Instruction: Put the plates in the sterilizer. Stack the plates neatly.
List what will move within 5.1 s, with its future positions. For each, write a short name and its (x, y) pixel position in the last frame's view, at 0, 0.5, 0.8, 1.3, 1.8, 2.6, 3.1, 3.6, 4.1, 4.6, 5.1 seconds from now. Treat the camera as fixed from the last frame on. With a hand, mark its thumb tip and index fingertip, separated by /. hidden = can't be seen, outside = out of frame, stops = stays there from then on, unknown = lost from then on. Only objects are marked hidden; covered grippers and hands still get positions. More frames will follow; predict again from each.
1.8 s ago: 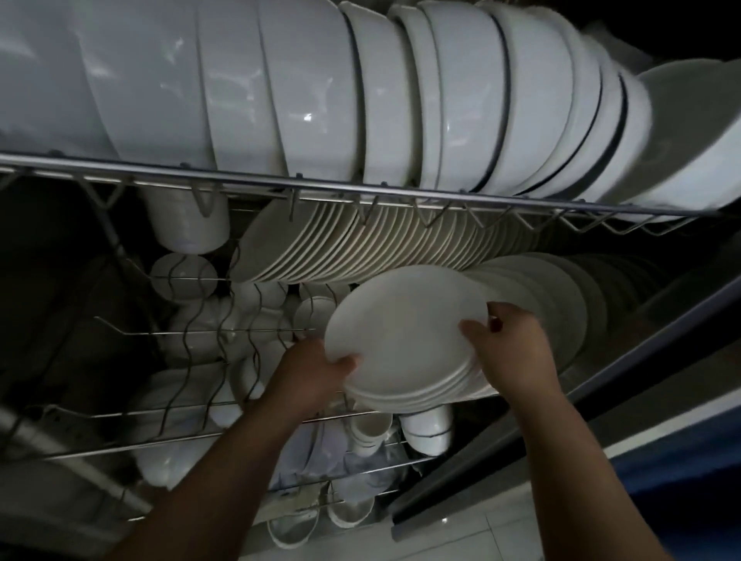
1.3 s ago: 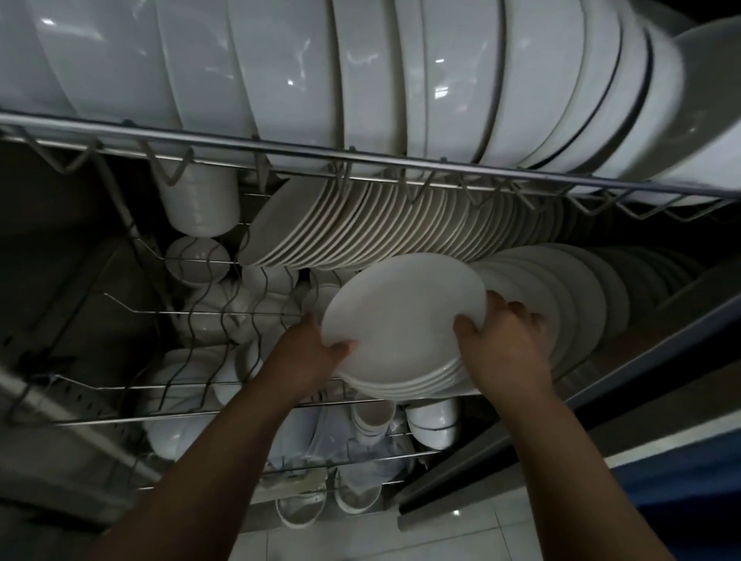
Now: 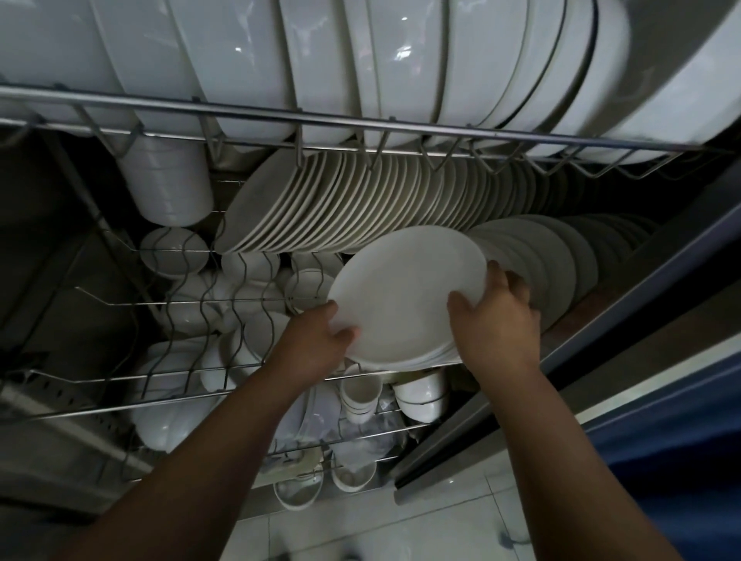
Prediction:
stack of white plates: (409, 297) (381, 302) (388, 299) stops
left hand: (353, 322)/(333, 300) (320, 323)/(305, 307) (296, 327)/(289, 335) outside unknown
right hand: (454, 289)/(492, 258) (423, 297)/(461, 267) (393, 276)/(406, 250) (149, 437)/(166, 387) unknown

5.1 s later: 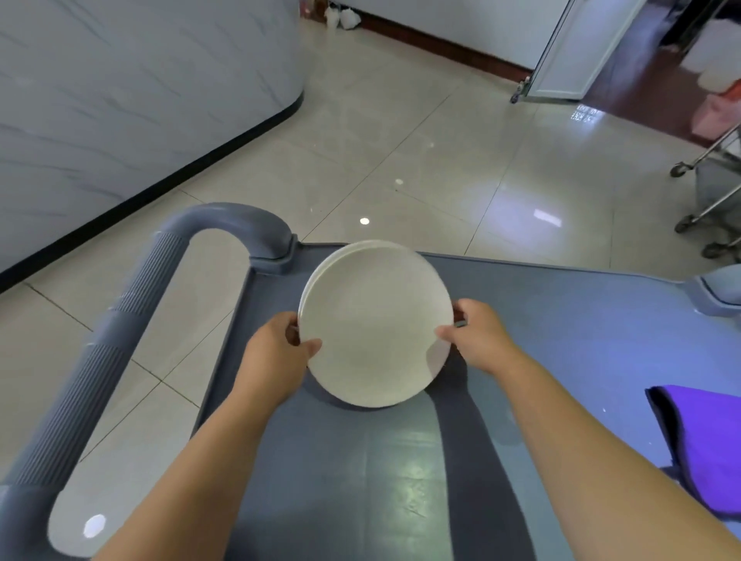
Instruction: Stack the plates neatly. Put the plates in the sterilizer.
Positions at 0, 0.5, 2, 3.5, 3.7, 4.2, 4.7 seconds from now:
stack of white plates: (375, 325) (453, 339) hidden hidden hidden hidden hidden
left hand: (315, 340)/(311, 327) (370, 334)/(379, 315) unknown
right hand: (437, 330)/(439, 317) (518, 372)/(536, 354) unknown

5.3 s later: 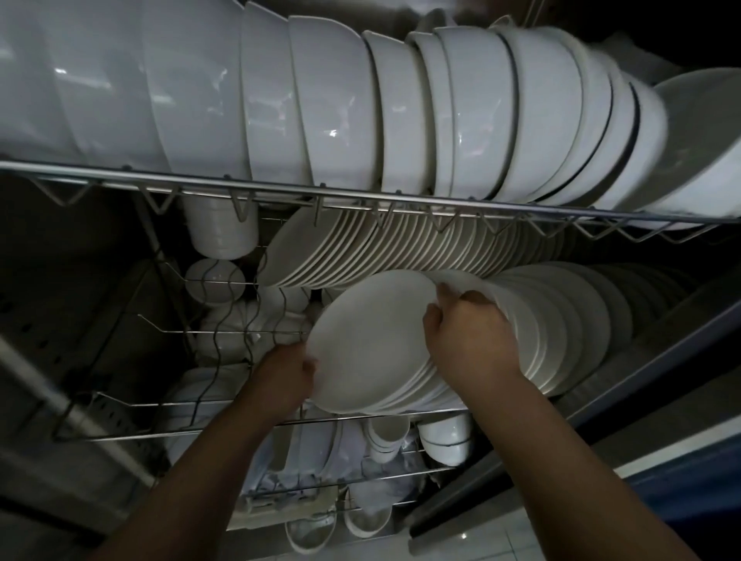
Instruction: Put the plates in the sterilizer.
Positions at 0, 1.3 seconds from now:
stack of white plates: (370, 341) (343, 345)
left hand: (309, 359)/(310, 360) (280, 356)/(262, 368)
right hand: (433, 306)/(439, 287) (409, 322)/(428, 303)

